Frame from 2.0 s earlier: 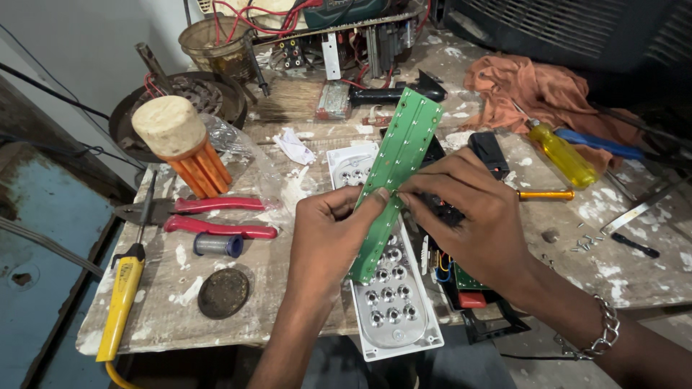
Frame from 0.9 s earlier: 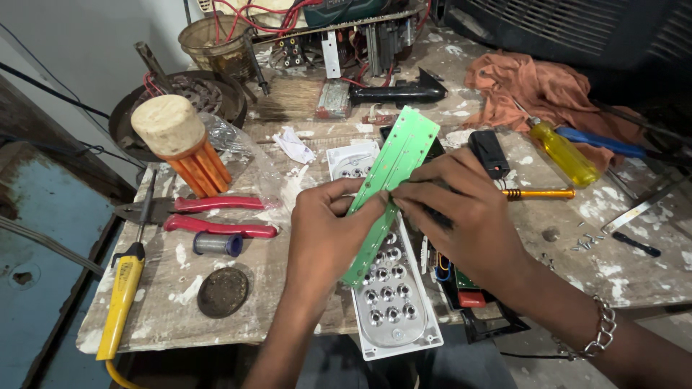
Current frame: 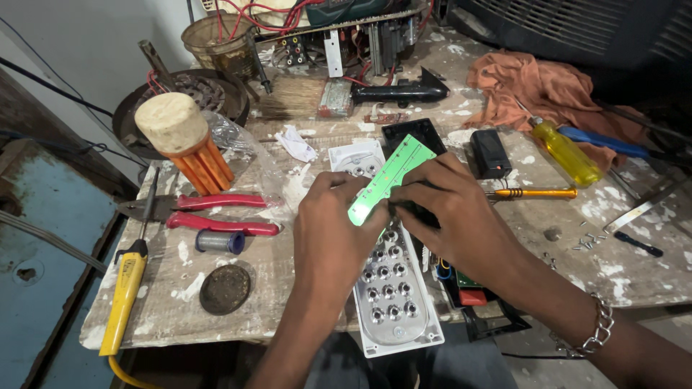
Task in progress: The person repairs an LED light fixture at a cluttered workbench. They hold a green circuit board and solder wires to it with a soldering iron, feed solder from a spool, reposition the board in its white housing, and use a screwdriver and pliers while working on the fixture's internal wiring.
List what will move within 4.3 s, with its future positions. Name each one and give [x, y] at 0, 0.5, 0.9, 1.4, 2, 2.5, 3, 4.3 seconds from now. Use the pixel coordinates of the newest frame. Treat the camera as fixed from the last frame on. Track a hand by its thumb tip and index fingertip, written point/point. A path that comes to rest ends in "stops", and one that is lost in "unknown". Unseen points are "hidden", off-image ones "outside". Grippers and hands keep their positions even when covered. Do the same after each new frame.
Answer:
long green LED circuit board: [387, 194] [385, 203] [379, 209] [375, 207] [365, 193] stops
blue spool of solder wire: [221, 242] [221, 242] [221, 242] [221, 242] [221, 242] [251, 206] [253, 194] [225, 210]
left hand: [380, 206]/[370, 185] [369, 200]/[361, 182] [353, 204]/[344, 181] [348, 227]/[340, 202] [288, 240]/[277, 215] [211, 254]/[190, 239] [224, 254]/[200, 232] [254, 209]/[263, 198]
right hand: [403, 216]/[395, 197] [403, 215]/[398, 196] [411, 199]/[409, 181] [429, 185]/[425, 167] [331, 226]/[326, 214] [298, 209]/[292, 190] [298, 199]/[292, 177] [305, 232]/[297, 215]

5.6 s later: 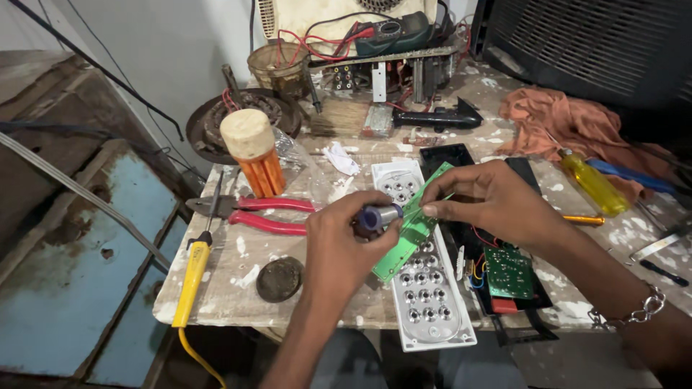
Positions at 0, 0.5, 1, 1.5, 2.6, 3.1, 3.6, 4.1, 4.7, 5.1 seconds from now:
blue spool of solder wire: [378, 217] [383, 213] [390, 212] [390, 212] [120, 310] outside [170, 268] [343, 199] [377, 201] [385, 206]
yellow soldering iron: [197, 261] [197, 261] [197, 261] [197, 261] [211, 234] [146, 262] [288, 216] [585, 172] [621, 166] [627, 186]
left hand: [397, 223]/[386, 197] [395, 227]/[393, 196] [396, 227]/[400, 193] [397, 225]/[401, 191] [143, 296]/[116, 283] [284, 383]/[252, 356] [200, 262]/[184, 238] [363, 205]/[345, 169] [386, 217]/[371, 157] [400, 225]/[389, 161]
right hand: [432, 213]/[425, 205] [448, 214]/[441, 203] [450, 228]/[440, 214] [450, 225]/[442, 210] [246, 271]/[246, 263] [220, 283]/[204, 272] [377, 226]/[331, 237] [566, 195]/[586, 168] [672, 196]/[655, 170] [679, 237]/[647, 200]

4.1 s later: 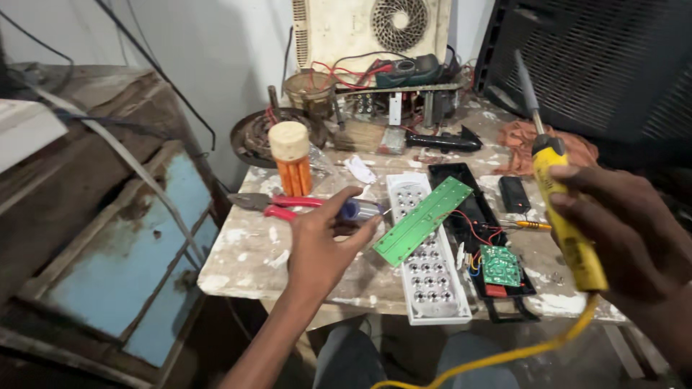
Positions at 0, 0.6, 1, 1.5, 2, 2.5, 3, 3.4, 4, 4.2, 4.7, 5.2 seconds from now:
blue spool of solder wire: [360, 212] [389, 218] [397, 224] [400, 227] [407, 232] stops
yellow soldering iron: [559, 190] [597, 193] [604, 212] [607, 225] [596, 238] [583, 237] [574, 233] [567, 232] [565, 229] [565, 228] [564, 223] [542, 211]
left hand: [376, 219]/[362, 187] [395, 233]/[385, 178] [409, 240]/[401, 182] [402, 246]/[394, 215] [407, 249]/[400, 221] stops
right hand: [553, 216]/[567, 193] [643, 223]/[630, 201] [652, 259]/[626, 228] [622, 259]/[614, 241] [610, 252]/[609, 245] [601, 247]/[609, 239] [619, 252]/[610, 238] [632, 252]/[611, 236] [619, 249]/[605, 233] [614, 248]/[606, 232] [600, 231]/[600, 214] [571, 218]/[575, 191]

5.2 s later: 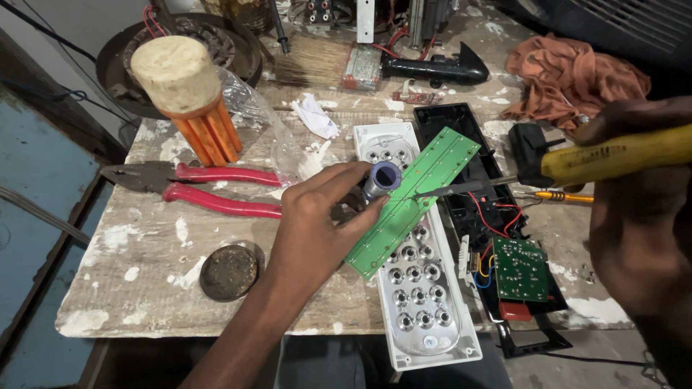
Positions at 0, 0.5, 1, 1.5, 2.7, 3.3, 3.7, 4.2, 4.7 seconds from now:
blue spool of solder wire: [382, 179] [383, 179] [383, 180] [383, 179] [369, 148] [373, 144] stops
yellow soldering iron: [581, 162] [583, 157] [584, 159] [581, 169] [672, 94] [606, 147] [591, 160] [583, 166] [588, 163]
left hand: [380, 202]/[370, 165] [382, 202]/[372, 165] [381, 201]/[370, 163] [381, 203]/[371, 164] [371, 170]/[362, 138] [373, 165]/[366, 133] [377, 168]/[369, 134] stops
right hand: [599, 163]/[618, 126] [633, 152]/[611, 131] [652, 154]/[629, 145] [630, 167]/[619, 142] outside [650, 159]/[608, 135] [623, 168]/[593, 148] [614, 177]/[586, 154] [619, 174]/[593, 143]

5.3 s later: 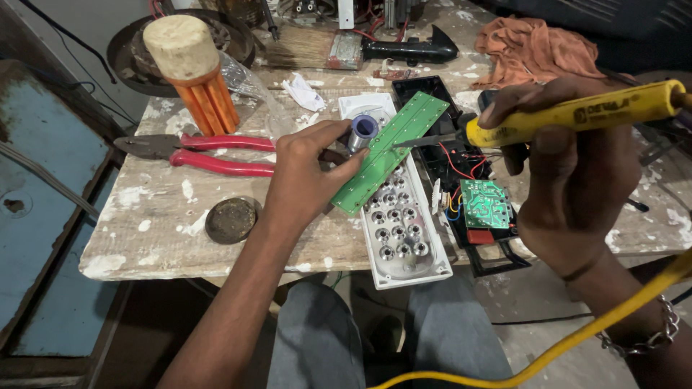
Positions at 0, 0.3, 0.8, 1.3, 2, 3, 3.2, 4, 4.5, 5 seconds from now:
blue spool of solder wire: [362, 132] [362, 131] [363, 131] [364, 132] [364, 130] [367, 131] [367, 131] [368, 130] [364, 128] [326, 113]
yellow soldering iron: [528, 125] [530, 124] [531, 123] [532, 123] [527, 125] [528, 125] [528, 126] [531, 127] [536, 126] [561, 121]
left hand: [363, 154]/[357, 122] [363, 154]/[358, 122] [362, 154]/[356, 120] [364, 153]/[356, 120] [363, 152]/[353, 118] [365, 153]/[357, 119] [365, 154]/[357, 120] [366, 153]/[360, 119] [363, 150]/[353, 117] [336, 131]/[318, 100]
right hand: [551, 131]/[532, 112] [554, 132]/[533, 110] [556, 129]/[538, 108] [557, 132]/[541, 108] [550, 132]/[533, 110] [555, 132]/[540, 108] [556, 138]/[541, 108] [557, 135]/[544, 110] [564, 139]/[551, 109] [612, 132]/[588, 113]

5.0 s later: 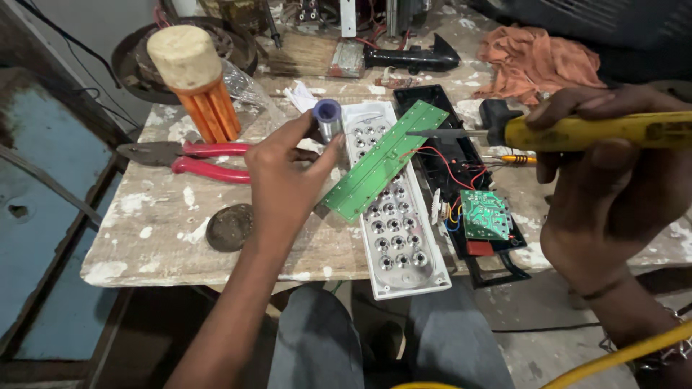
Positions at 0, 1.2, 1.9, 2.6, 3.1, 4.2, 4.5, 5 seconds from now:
long green LED circuit board: [386, 160] [386, 160] [386, 160] [386, 160] [386, 160] [383, 145] [370, 153] [370, 153]
blue spool of solder wire: [329, 120] [308, 157] stops
yellow soldering iron: [562, 133] [591, 123] [617, 119] [640, 117] [643, 116] [630, 118] [624, 118] [618, 118]
left hand: [339, 137]/[321, 107] [312, 143]/[286, 135] [430, 154]/[428, 145] [413, 166]/[418, 166] [406, 172]/[411, 172] [384, 174]/[401, 156] [398, 190]/[412, 164] [424, 179]/[412, 182]
right hand: [613, 145]/[590, 124] [641, 140]/[619, 123] [671, 140]/[649, 118] [689, 155]/[665, 124] outside/[677, 115] [677, 147]/[661, 109] [668, 153]/[648, 127] [661, 154]/[645, 126]

